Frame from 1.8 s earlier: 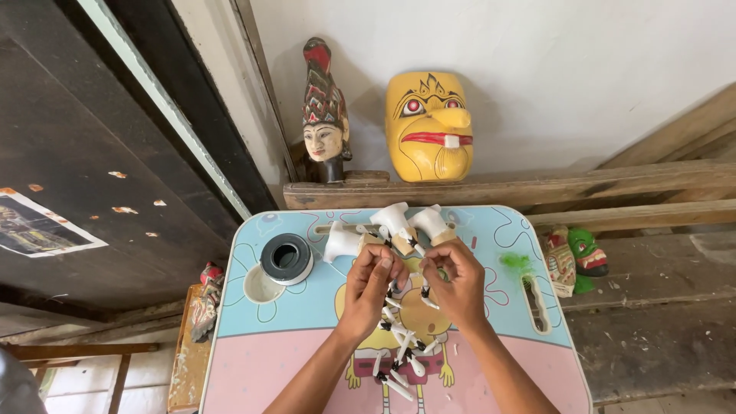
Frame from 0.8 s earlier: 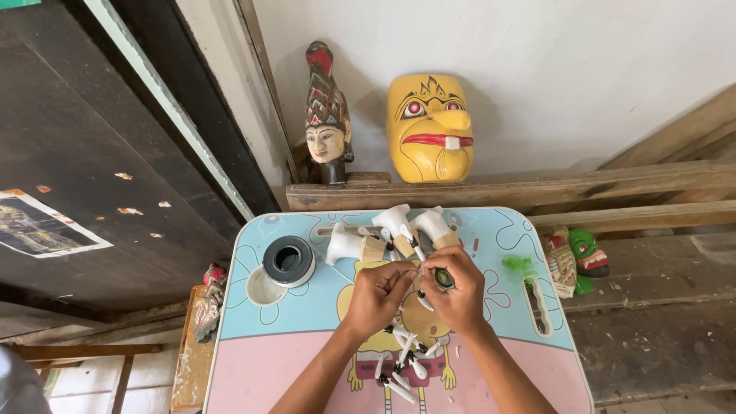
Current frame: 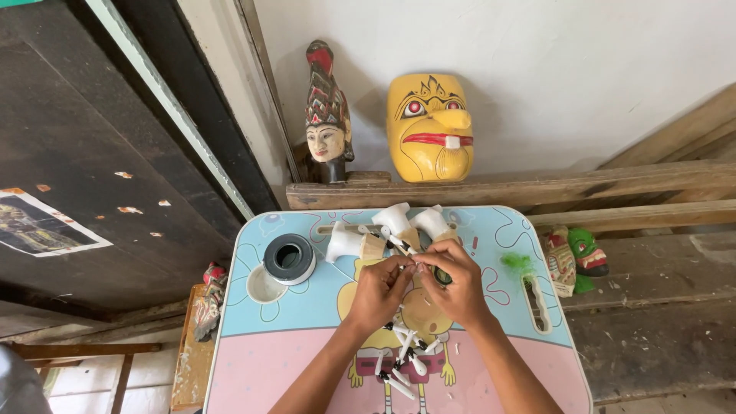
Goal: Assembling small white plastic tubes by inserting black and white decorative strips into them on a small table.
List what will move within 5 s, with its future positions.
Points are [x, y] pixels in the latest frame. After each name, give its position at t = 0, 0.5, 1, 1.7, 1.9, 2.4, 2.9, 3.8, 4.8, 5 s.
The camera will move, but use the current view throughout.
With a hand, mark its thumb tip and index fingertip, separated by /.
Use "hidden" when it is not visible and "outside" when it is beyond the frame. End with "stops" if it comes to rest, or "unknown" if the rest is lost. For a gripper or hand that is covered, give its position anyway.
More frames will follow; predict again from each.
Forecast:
white jointed tube with black band: [405, 246] [401, 250] [398, 251] [406, 264] [406, 265] [406, 266] [402, 255] [400, 253] [404, 255] [409, 280]
left hand: [409, 271]/[416, 268] [409, 269]/[413, 269] [408, 270]/[412, 269] [409, 272]/[413, 272] [409, 271]/[414, 272] [409, 272]/[412, 274] [407, 273]/[412, 282] [415, 278]/[409, 290] [405, 266]/[405, 274] [400, 262]/[401, 269]

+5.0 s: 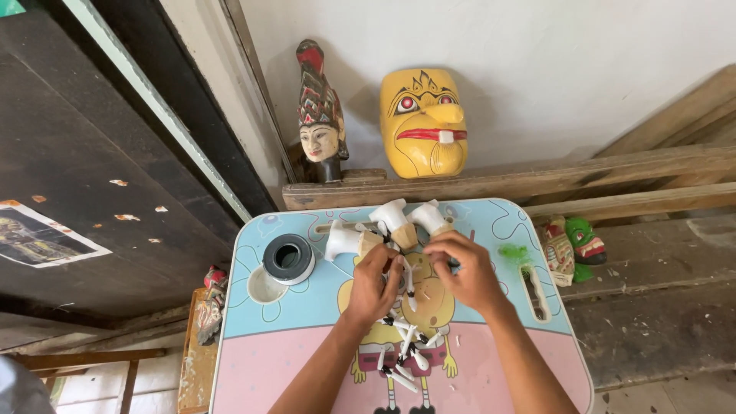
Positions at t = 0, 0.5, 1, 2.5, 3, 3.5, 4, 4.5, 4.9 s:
black-handled scissors: [450, 266] [440, 265] [436, 272] [412, 286] [411, 283] [409, 282] stops
white jointed tube with black band: [407, 274] [407, 274] [405, 269] [397, 263] [389, 267] [384, 269] stops
right hand: [433, 255]/[423, 252] [443, 269]/[439, 261] [447, 285]/[436, 261] [403, 308]/[402, 299] [401, 307]/[402, 298] [403, 310]/[402, 299] [404, 302]/[402, 297] [408, 290]/[405, 295] [410, 300]/[404, 295]

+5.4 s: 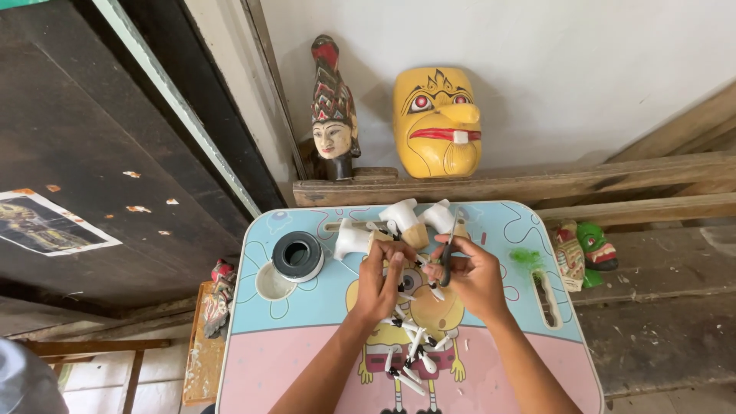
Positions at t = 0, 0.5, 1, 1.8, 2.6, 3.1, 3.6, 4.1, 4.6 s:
black-handled scissors: [447, 254] [436, 256] [432, 255] [446, 271] stops
white jointed tube with black band: [424, 265] [428, 279] stops
left hand: [395, 250]/[397, 264] [440, 286]/[402, 271] [436, 280]/[403, 269] [391, 256]/[407, 257] [422, 262]/[422, 268] [419, 262]/[423, 257] [431, 267]/[431, 248] [405, 254]/[413, 255] [424, 258]/[427, 255]
right hand: [427, 271]/[436, 240] [421, 278]/[424, 244] [425, 281]/[426, 247] [456, 280]/[453, 276] [422, 264]/[420, 250] [449, 251]/[442, 248] [428, 258]/[428, 256] [443, 247]/[441, 246] [432, 254]/[430, 251]

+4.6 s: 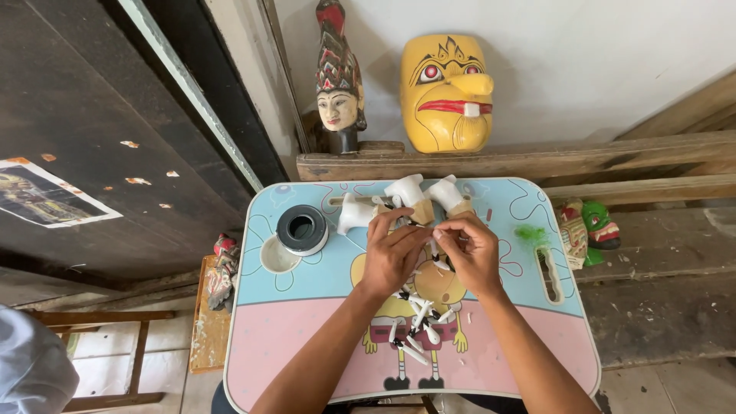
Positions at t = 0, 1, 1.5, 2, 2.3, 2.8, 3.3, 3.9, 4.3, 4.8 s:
bunch of small black-and-white tubes: [417, 323] [422, 294] [419, 276] [414, 270] [414, 267] [417, 264] [416, 264] [407, 266] [409, 260] [418, 260]
left hand: [429, 236]/[432, 233] [403, 219]/[406, 216] [404, 220]/[407, 217] [403, 221]/[407, 216] [405, 222]/[407, 217] [408, 223]/[410, 217] [407, 222]/[409, 218] [398, 218]/[403, 213] [393, 218]/[402, 215] [401, 224]/[409, 222]
right hand: [437, 232]/[436, 228] [409, 311]/[405, 281] [424, 315]/[421, 270] [430, 277]/[434, 281] [430, 290]/[418, 286] [432, 246]/[424, 237] [430, 247]/[425, 227] [409, 274]/[396, 282] [414, 275]/[399, 277] [439, 236]/[426, 229]

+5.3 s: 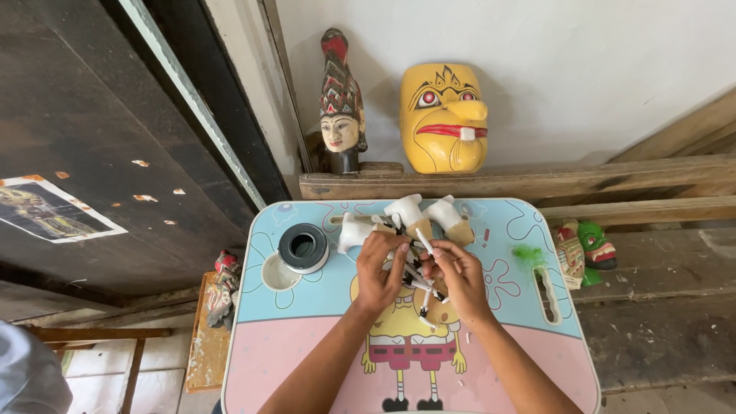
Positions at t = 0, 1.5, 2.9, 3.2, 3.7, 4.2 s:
left hand: [404, 243]/[412, 240] [403, 240]/[410, 238] [403, 241]/[409, 243] [404, 241]/[411, 242] [411, 245]/[416, 242] [417, 250]/[413, 236]

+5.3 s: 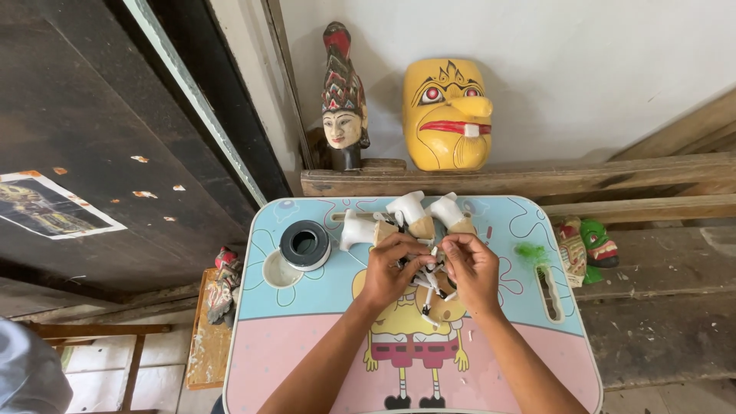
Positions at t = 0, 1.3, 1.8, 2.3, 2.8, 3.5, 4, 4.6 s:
white jointed tube with black band: [432, 255] [410, 248] [397, 236] stops
bunch of small black-and-white tubes: [425, 279] [425, 279] [410, 261] [409, 259] [410, 257] [411, 254] stops
left hand: [434, 257]/[430, 251] [406, 234]/[402, 232] [391, 225]/[387, 223] stops
right hand: [448, 243]/[443, 242] [421, 263]/[419, 259] [399, 283]/[400, 270] [397, 282]/[400, 270] [393, 290]/[404, 275] [404, 288]/[406, 293] [399, 288]/[405, 278] [411, 272]/[415, 277]

